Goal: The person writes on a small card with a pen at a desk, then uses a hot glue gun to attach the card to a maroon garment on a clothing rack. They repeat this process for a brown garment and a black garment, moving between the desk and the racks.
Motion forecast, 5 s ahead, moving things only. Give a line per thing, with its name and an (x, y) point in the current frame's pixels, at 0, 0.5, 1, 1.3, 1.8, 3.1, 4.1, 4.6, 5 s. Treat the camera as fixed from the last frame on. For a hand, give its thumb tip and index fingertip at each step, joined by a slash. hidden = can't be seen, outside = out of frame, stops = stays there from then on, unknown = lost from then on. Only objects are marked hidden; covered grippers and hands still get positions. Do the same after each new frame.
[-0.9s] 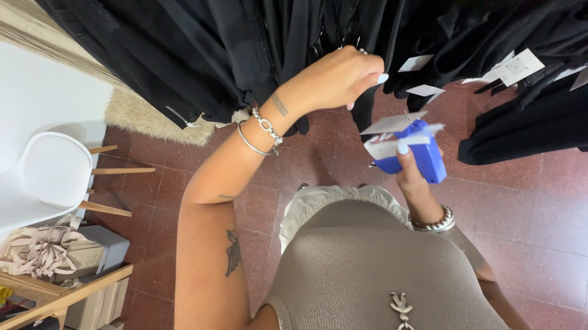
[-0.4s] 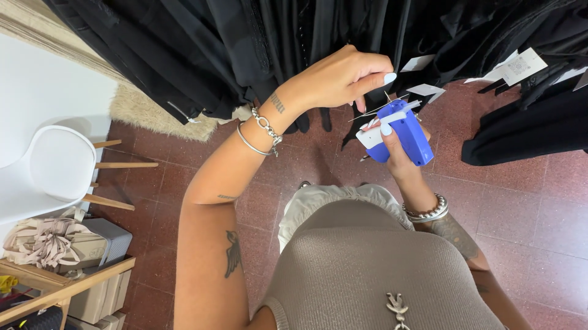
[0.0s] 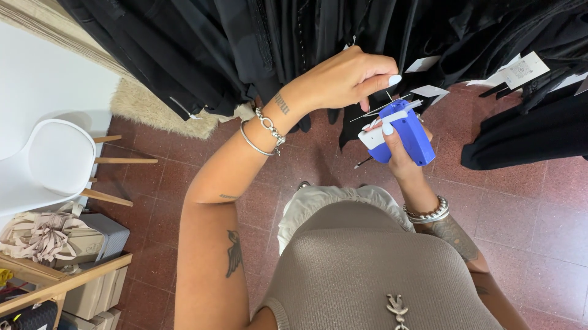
blue tagging gun: (408, 134) (409, 126) (397, 118) (396, 117) (374, 128) outside outside hidden hidden
white price tag card: (379, 108) (384, 101) (385, 89) (374, 92) (348, 60) hidden hidden hidden hidden
black garment: (377, 48) (378, 41) (367, 35) (369, 34) (362, 33) hidden hidden hidden hidden
left hand: (392, 79)/(372, 89) (386, 84)/(377, 91) (392, 70)/(374, 94) (375, 106)/(380, 89) (336, 62)/(348, 54) (438, 182)/(429, 180) outside outside outside
right hand: (384, 126)/(373, 127) (383, 117)/(379, 131) (371, 110)/(373, 126) (369, 109)/(374, 125) (352, 116)/(342, 128) outside outside unknown

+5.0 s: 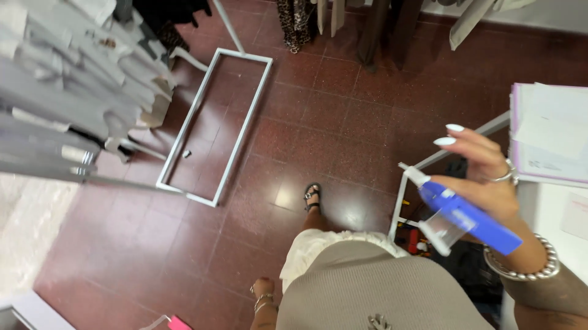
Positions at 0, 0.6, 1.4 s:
blue tagging gun: (464, 215) (415, 106) (579, 3)
left hand: (272, 280)/(270, 275) (265, 120)/(270, 121) (388, 48)/(393, 50)
right hand: (428, 194)/(429, 180) (395, 102)/(406, 97) outside

